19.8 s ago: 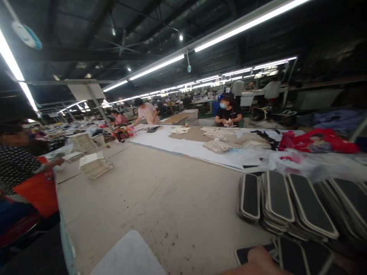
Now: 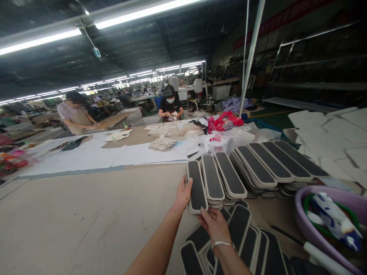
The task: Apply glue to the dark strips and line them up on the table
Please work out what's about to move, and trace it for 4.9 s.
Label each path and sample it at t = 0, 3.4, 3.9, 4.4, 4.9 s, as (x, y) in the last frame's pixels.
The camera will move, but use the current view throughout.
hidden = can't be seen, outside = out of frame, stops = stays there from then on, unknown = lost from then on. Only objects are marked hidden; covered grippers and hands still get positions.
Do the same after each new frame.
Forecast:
bunch of dark cream-edged strips: hidden hidden outside (199, 249) (197, 184)

